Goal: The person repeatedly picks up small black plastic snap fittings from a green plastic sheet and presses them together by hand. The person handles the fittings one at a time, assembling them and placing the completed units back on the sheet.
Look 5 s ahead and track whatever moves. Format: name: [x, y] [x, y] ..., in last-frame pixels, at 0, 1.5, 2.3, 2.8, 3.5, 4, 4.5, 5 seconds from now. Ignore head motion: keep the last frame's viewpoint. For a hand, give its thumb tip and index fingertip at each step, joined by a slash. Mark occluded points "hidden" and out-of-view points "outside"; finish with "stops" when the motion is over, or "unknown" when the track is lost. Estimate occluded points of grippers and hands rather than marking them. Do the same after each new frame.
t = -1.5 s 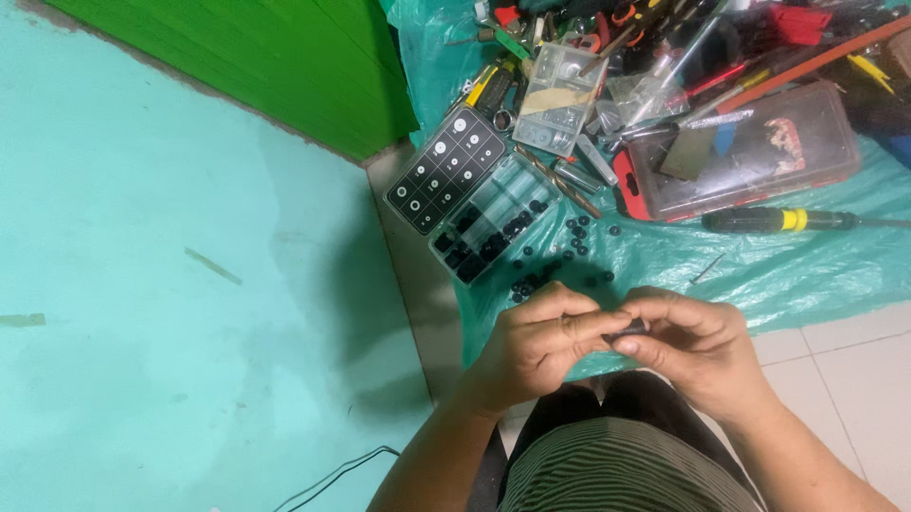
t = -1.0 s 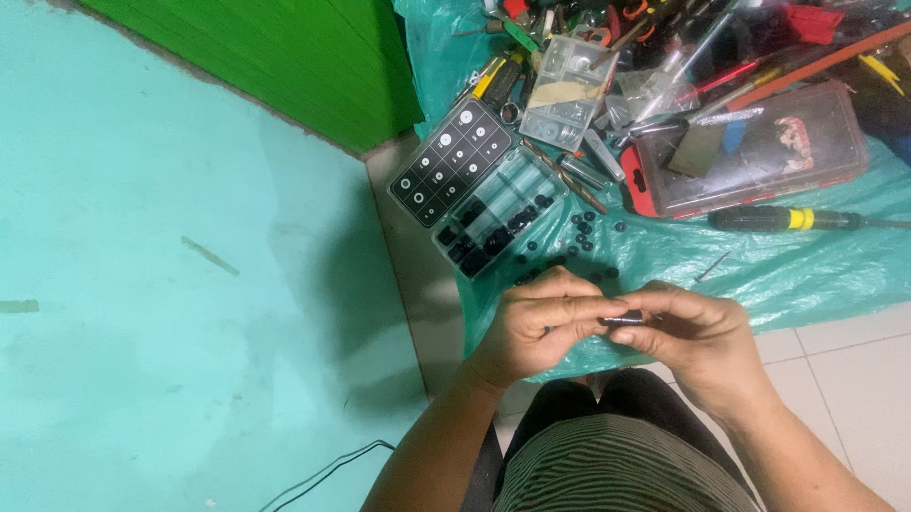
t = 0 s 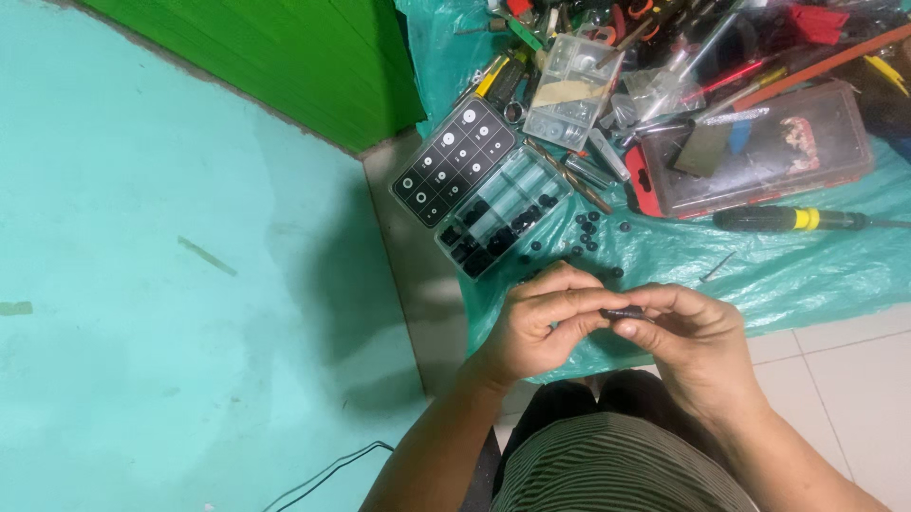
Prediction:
stack of small black washers: [616, 313] [583, 287] [551, 287] [524, 270] [517, 259] [574, 285] [628, 310] [626, 292]
stack of small black washers: [633, 311] [635, 302] [632, 248] [598, 196] [549, 205] stops
left hand: [607, 320]/[623, 295] [586, 296]/[596, 279] [558, 293]/[553, 278] [531, 277]/[527, 263] [510, 266]/[524, 256] [576, 332]/[589, 332] [553, 290]/[542, 272] [556, 280]/[551, 264]
right hand: [627, 328]/[627, 299] [652, 308]/[633, 298] [632, 251]/[619, 234] [598, 198]/[591, 187] [547, 215]/[545, 193] [582, 344]/[577, 315] [629, 323]/[628, 311] [627, 303]/[623, 294]

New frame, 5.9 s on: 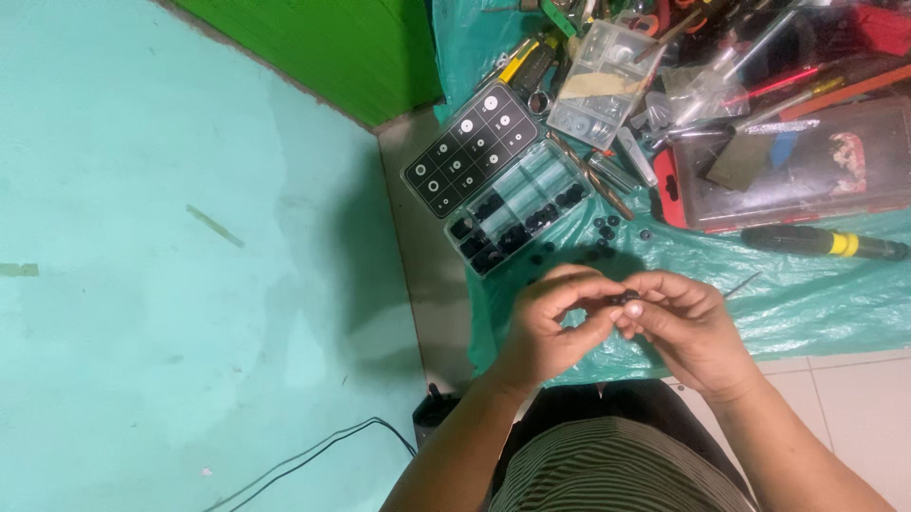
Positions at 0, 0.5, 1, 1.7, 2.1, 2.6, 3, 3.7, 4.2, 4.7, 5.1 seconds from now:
stack of small black washers: [628, 297] [636, 305] [629, 313] [629, 308] [630, 306] [627, 298] [654, 287] [687, 285] [655, 299] [643, 302] [637, 310]
left hand: [615, 316]/[622, 289] [623, 322]/[632, 289] [624, 328]/[640, 295] [618, 317]/[635, 289] [612, 312]/[625, 294] [612, 295]/[619, 281] [633, 292]/[638, 274] [675, 290]/[682, 267] [624, 300]/[653, 277] [628, 311]/[637, 292] [634, 327]/[639, 291]
right hand: [634, 307]/[622, 291] [645, 315]/[631, 297] [639, 327]/[629, 303] [644, 315]/[626, 295] [647, 313]/[627, 293] [642, 306]/[623, 296] [669, 296]/[652, 287] [700, 288]/[674, 279] [671, 303]/[651, 282] [658, 313]/[645, 287] [657, 315]/[640, 297]

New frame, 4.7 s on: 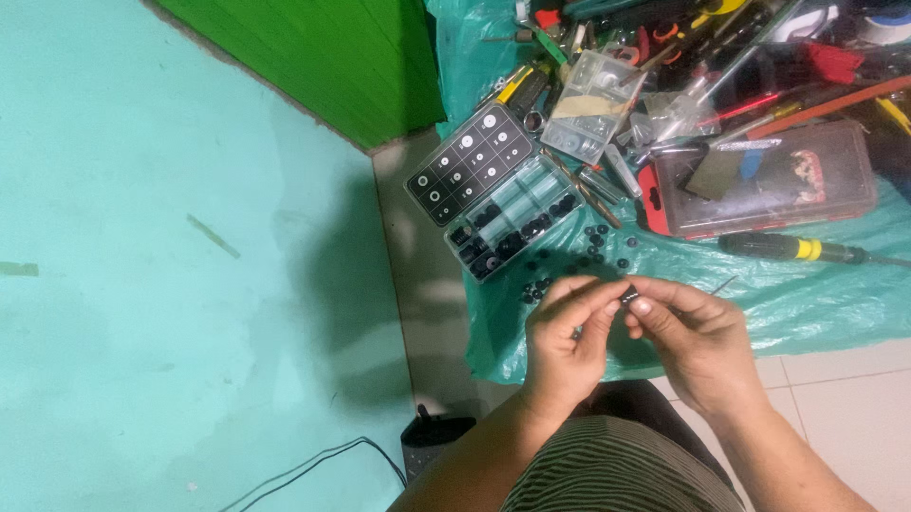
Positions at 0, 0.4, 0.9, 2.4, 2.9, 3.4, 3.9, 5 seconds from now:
stack of small black washers: [628, 296] [623, 304] hidden [613, 312] [615, 310] [616, 307] [646, 304] [678, 291]
left hand: [614, 301]/[622, 282] [620, 317]/[624, 282] [612, 305]/[613, 283] [616, 324]/[622, 292] [596, 357]/[596, 329] [537, 272]/[526, 261] [536, 259]/[534, 242] [633, 267]/[629, 258]
right hand: [642, 309]/[630, 285] [642, 311]/[625, 295] [633, 296]/[610, 293] [636, 306]/[618, 301] [603, 350]/[593, 345] [624, 309]/[611, 306] [658, 304]/[642, 302] [691, 292]/[674, 289]

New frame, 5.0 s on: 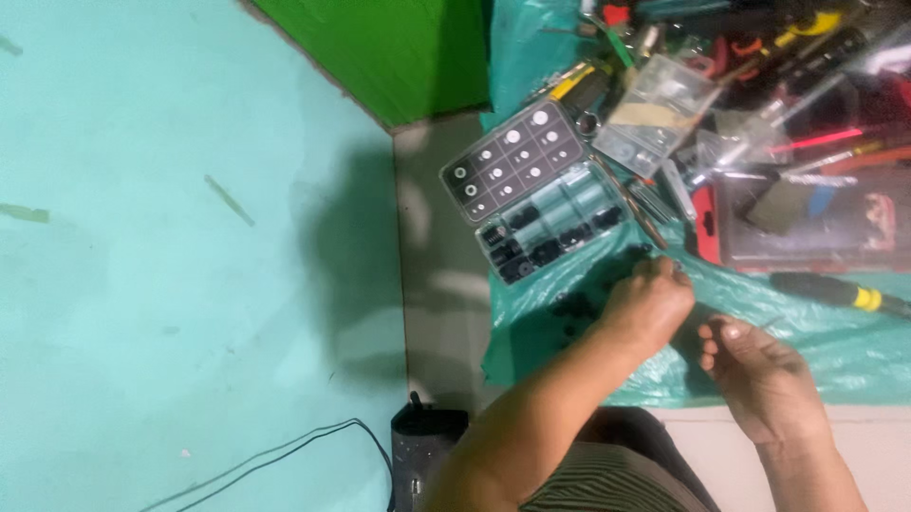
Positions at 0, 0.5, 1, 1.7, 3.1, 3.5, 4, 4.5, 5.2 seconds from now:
stack of small black washers: [716, 324] [703, 295] [667, 274] [661, 278] [693, 329] [677, 331] [678, 334] [675, 335] [656, 326]
small black washer: [678, 269] [534, 212] [508, 184] hidden [547, 206] stops
left hand: [671, 293]/[668, 282] [531, 213]/[540, 205] [503, 187]/[514, 173] [550, 212]/[561, 208] [564, 321]/[562, 307] [561, 323]/[564, 307] [549, 310]/[555, 302] [546, 312]/[555, 300] [562, 302]/[563, 295]
right hand: [731, 328]/[711, 321] [717, 300]/[699, 295] [677, 274]/[664, 275] [672, 281]/[659, 279] [706, 329]/[688, 327] [690, 331]/[673, 329] [688, 333]/[673, 333] [686, 335]/[670, 335] [668, 327]/[653, 321]

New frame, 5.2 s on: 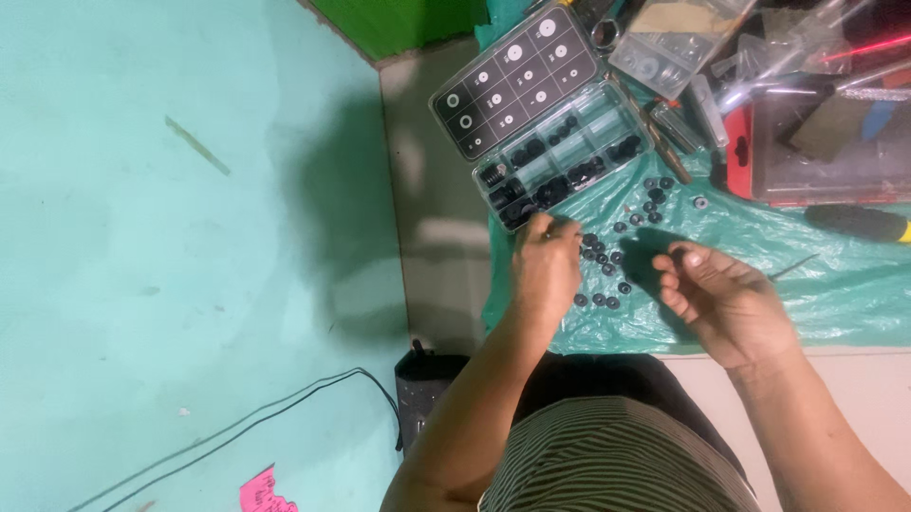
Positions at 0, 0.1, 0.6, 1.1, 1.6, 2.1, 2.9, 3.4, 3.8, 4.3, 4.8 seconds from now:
stack of small black washers: [679, 256] [676, 256] [656, 254] [660, 275] [656, 282] [626, 268] [609, 228] [624, 225] [630, 232] [656, 244] [667, 235]
left hand: [576, 237]/[578, 228] [581, 232]/[579, 225] [644, 263]/[648, 252] [649, 284]/[654, 259] [637, 290]/[645, 268] [608, 272]/[614, 258] [594, 225]/[599, 210] [601, 223]/[611, 203] [611, 227]/[617, 204] [616, 161]/[612, 162] [621, 142]/[616, 150]
right hand: [693, 256]/[675, 251] [688, 255]/[670, 249] [674, 258]/[648, 250] [662, 291]/[658, 262] [655, 300]/[658, 260] [627, 285]/[625, 268] [617, 252]/[617, 236] [631, 252]/[632, 240] [646, 255]/[649, 240] [672, 253]/[676, 239] [683, 243]/[689, 232]

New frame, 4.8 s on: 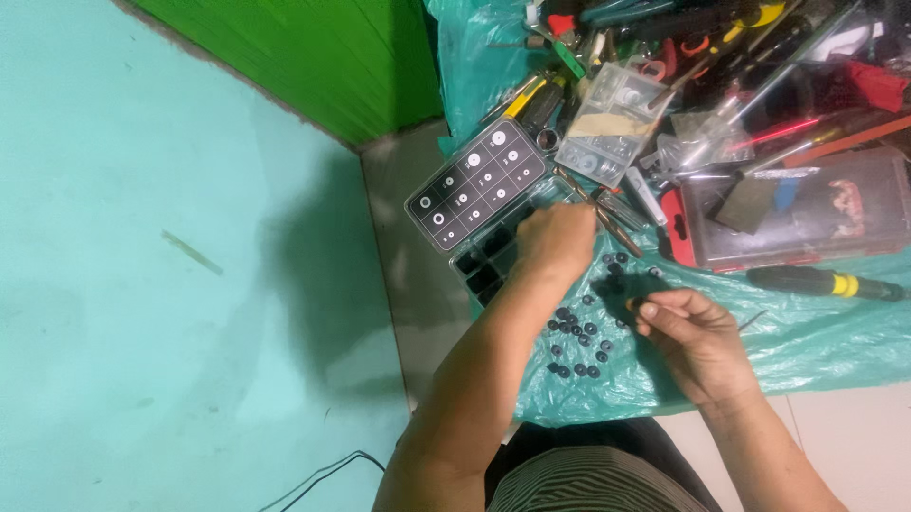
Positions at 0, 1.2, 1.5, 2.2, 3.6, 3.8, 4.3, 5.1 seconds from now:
stack of small black washers: [636, 304] [598, 298] [579, 331] [630, 293] [609, 271] [596, 272] [588, 294] [566, 298]
left hand: [582, 224]/[580, 229] [580, 311]/[582, 299] [560, 340]/[558, 327] [579, 247]/[577, 231] [551, 263]/[551, 264] [564, 265]/[562, 257] [576, 308]/[569, 290] [554, 311]/[549, 291]
right hand: [651, 311]/[656, 301] [611, 313]/[615, 300] [595, 344]/[596, 334] [644, 304]/[646, 289] [619, 284]/[624, 269] [605, 283]/[609, 266] [600, 308]/[605, 293] [570, 314]/[574, 295]

